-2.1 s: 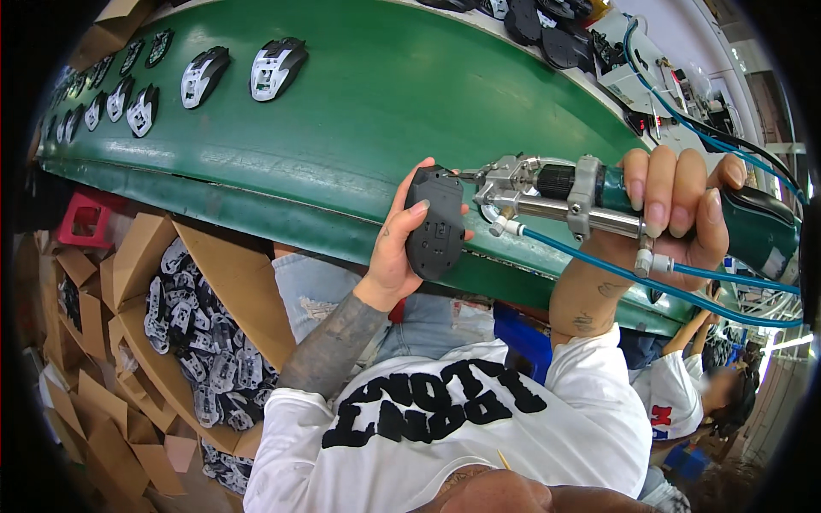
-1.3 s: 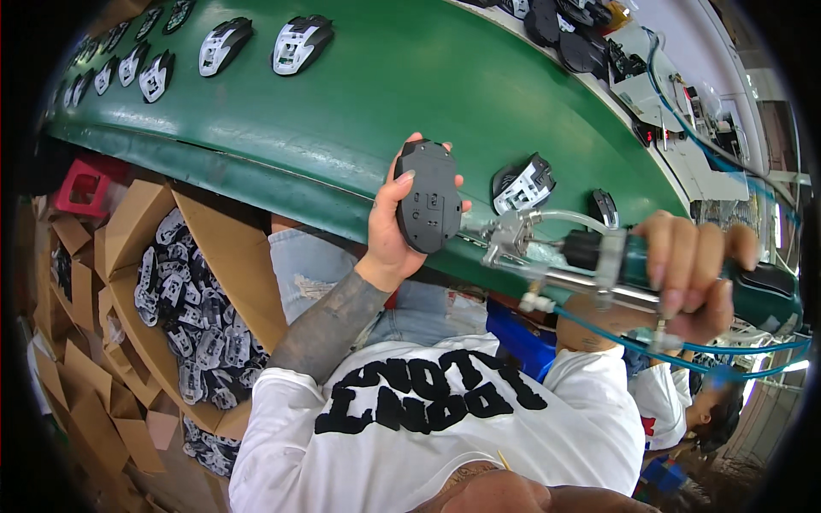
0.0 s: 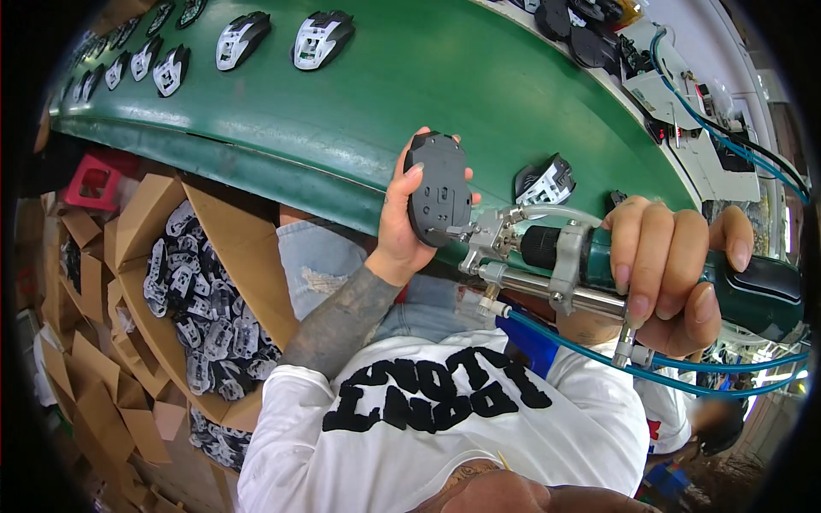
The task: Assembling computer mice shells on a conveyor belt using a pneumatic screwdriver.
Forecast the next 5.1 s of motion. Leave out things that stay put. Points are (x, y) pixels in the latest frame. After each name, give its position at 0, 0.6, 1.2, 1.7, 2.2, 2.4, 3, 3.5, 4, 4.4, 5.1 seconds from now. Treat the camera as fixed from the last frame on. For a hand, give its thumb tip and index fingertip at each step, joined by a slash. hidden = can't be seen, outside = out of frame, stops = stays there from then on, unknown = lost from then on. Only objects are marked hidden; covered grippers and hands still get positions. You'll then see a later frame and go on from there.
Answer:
green pneumatic screwdriver: (603, 260) (590, 248) (668, 216) (628, 183) (614, 175) (675, 215) (627, 190) (663, 255) (614, 264) (596, 252) (602, 257)
black and silver computer mouse: (436, 189) (435, 181) (524, 139) stops
black and silver computer mouse: (322, 38) (322, 38) (380, 87) (444, 186) (443, 189) (453, 188) (457, 194) (438, 185) (446, 185) (443, 182) (439, 186)
left hand: (417, 168)/(430, 130) (438, 157)/(435, 126) (370, 72)/(368, 46) (422, 166)/(444, 134) (423, 161)/(448, 134) (427, 159)/(451, 136) (437, 168)/(458, 142) (412, 158)/(433, 132) stops
right hand: (701, 311)/(754, 251) (692, 294)/(740, 239) (744, 246)/(765, 200) (708, 203)/(736, 169) (712, 201)/(738, 161) (750, 249)/(773, 218) (717, 225)/(746, 192) (742, 300)/(771, 260) (696, 311)/(743, 258) (677, 297)/(725, 250) (700, 316)/(740, 257)

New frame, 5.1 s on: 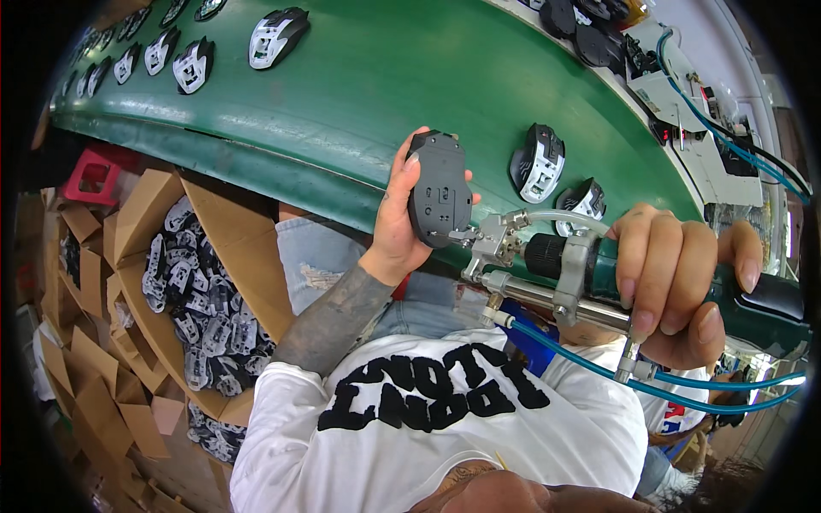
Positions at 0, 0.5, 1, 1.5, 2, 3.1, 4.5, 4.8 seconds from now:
green pneumatic screwdriver: (605, 267) (607, 274) (642, 241) (658, 246) (636, 197) (641, 203) (619, 277) (621, 279)
black and silver computer mouse: (437, 189) (441, 190) (457, 159) (524, 180) stops
black and silver computer mouse: (277, 37) (277, 37) (277, 37) (311, 67) (447, 204) hidden (445, 199) (447, 198)
left hand: (411, 160)/(428, 131) (414, 161)/(431, 130) (462, 127)/(458, 106) (327, 56)/(326, 33) (418, 177)/(441, 141) unknown
right hand: (703, 330)/(746, 273) (702, 337)/(746, 281) (732, 286)/(763, 232) (738, 274)/(761, 226) (721, 228)/(749, 186) (733, 246)/(762, 205) (693, 325)/(744, 276) (693, 332)/(745, 282)

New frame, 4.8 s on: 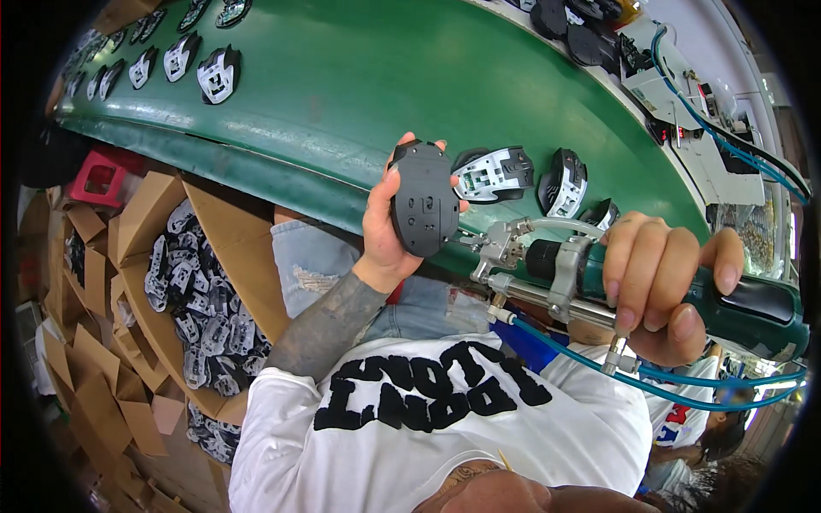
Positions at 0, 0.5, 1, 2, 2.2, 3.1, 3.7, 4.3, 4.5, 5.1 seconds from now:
green pneumatic screwdriver: (593, 272) (585, 266) (619, 272) (618, 249) (651, 240) (651, 170) (641, 165) (637, 157) (642, 166) (650, 166)
black and silver computer mouse: (423, 198) (419, 197) (427, 196) (421, 155) (394, 108) stops
black and silver computer mouse: (181, 56) (181, 56) (181, 56) (181, 56) (181, 56) (181, 56) (203, 30) (203, 15) (208, 47) (226, 56)
black and silver computer mouse: (142, 67) (142, 67) (142, 67) (142, 67) (142, 67) (142, 67) (142, 67) (142, 67) (142, 67) (155, 26)
left hand: (389, 170)/(413, 136) (385, 170)/(409, 137) (390, 170)/(412, 138) (431, 137)/(421, 109) (334, 64)/(292, 35) (309, 10)/(283, 1) (225, 36)/(198, 30) (229, 24)/(217, 8) (237, 20)/(230, 9) (174, 36)/(152, 30)
right hand: (677, 328)/(735, 270) (672, 322)/(731, 263) (706, 325)/(756, 269) (710, 290)/(745, 226) (719, 267)/(741, 209) (682, 172)/(697, 144) (682, 171)/(696, 144) (679, 162)/(694, 139) (683, 180)/(700, 148) (695, 161)/(706, 142)

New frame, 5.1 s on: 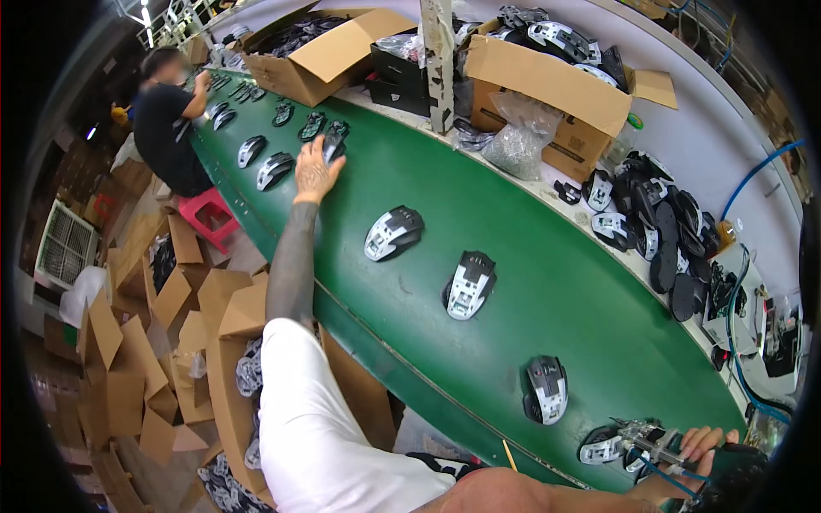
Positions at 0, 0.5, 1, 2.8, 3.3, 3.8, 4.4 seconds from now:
green pneumatic screwdriver: (682, 450) (682, 445) (664, 471) (655, 486) (684, 479) (662, 484) (655, 474)
black and silver computer mouse: (545, 389) (545, 389) (545, 389) (564, 471) (616, 484) stops
black and silver computer mouse: (470, 285) (470, 285) (470, 285) (470, 285) (470, 285) (548, 451) (553, 457)
black and silver computer mouse: (330, 146) (340, 140) (344, 200) (372, 291) stops
left hand: (341, 160)/(320, 138) (338, 153)/(328, 129) (349, 215)/(338, 177) (530, 412)/(553, 389) (552, 315)/(540, 279) (541, 404)/(558, 380) (545, 422)/(565, 396)
right hand: (709, 451)/(727, 430) (710, 450)/(724, 431) (695, 478)/(717, 451) (693, 511)/(720, 487) (720, 502)/(739, 477) (709, 490)/(723, 456) (705, 498)/(721, 471)

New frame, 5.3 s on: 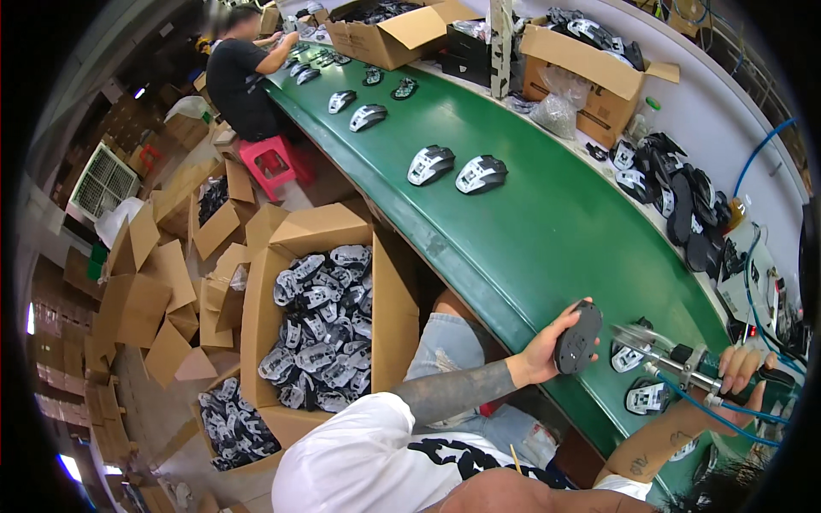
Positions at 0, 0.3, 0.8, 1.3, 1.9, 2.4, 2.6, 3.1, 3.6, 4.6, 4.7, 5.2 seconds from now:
green pneumatic screwdriver: (713, 367) (695, 364) (702, 365) (699, 366) (698, 363) (701, 374) (692, 362) (689, 349) (684, 353) (673, 381) stops
left hand: (577, 313)/(592, 300) (579, 319)/(595, 307) (577, 318)/(594, 305) (579, 321)/(596, 308) (578, 322)/(595, 310) (579, 321)/(596, 310) (575, 314)/(593, 306) (574, 322)/(592, 310) (583, 325)/(600, 316) (566, 316)/(579, 293) stops
right hand: (758, 384)/(765, 355) (745, 377)/(750, 350) (750, 382)/(755, 357) (751, 377)/(754, 356) (747, 372)/(750, 347) (748, 379)/(753, 357) (745, 390)/(756, 353) (737, 379)/(747, 340) (730, 372)/(738, 345) (727, 426)/(740, 377) (720, 429)/(734, 378) (718, 420)/(727, 379)

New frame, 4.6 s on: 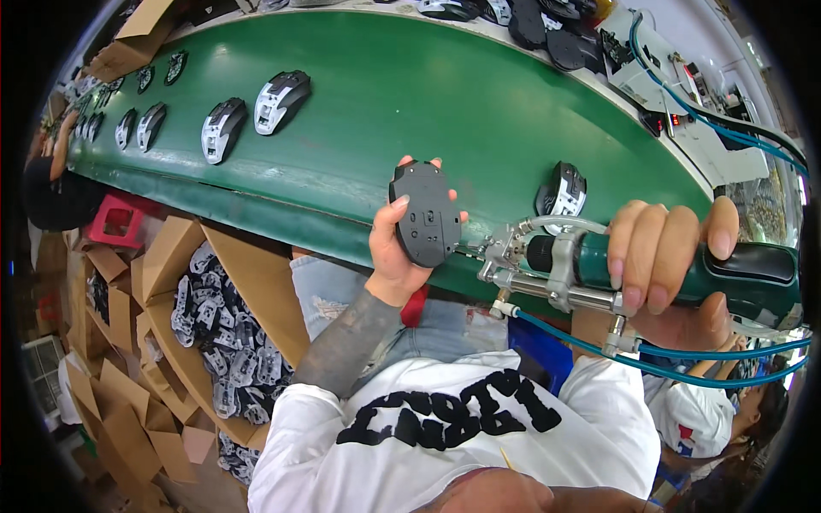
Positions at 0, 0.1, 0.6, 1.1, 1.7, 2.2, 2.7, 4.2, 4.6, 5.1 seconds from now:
green pneumatic screwdriver: (595, 259) (586, 262) (590, 264) (634, 270) (580, 273) (569, 279) (604, 255) (615, 215) (600, 200) (591, 208)
black and silver computer mouse: (425, 214) (426, 217) (431, 213) (427, 212) (420, 210) (427, 214) (453, 179) (439, 156) stops
black and silver computer mouse: (281, 101) (281, 101) (281, 101) (281, 101) (281, 101) (281, 101) (281, 101) (419, 219) (421, 220) (425, 236)
left hand: (402, 201)/(412, 159) (404, 204)/(415, 161) (411, 195)/(419, 157) (407, 189)/(417, 157) (396, 191)/(411, 157) (407, 198)/(417, 163) (468, 181)/(454, 147) (392, 185)/(418, 158) (394, 188)/(422, 159) (403, 194)/(435, 170)
right hand: (722, 328)/(725, 234) (712, 335)/(715, 238) (703, 318)/(699, 234) (730, 298)/(726, 230) (715, 344)/(721, 250) (698, 356)/(705, 253) (717, 269)/(704, 202) (737, 269)/(733, 194) (732, 259)/(723, 181) (710, 249)/(702, 180)

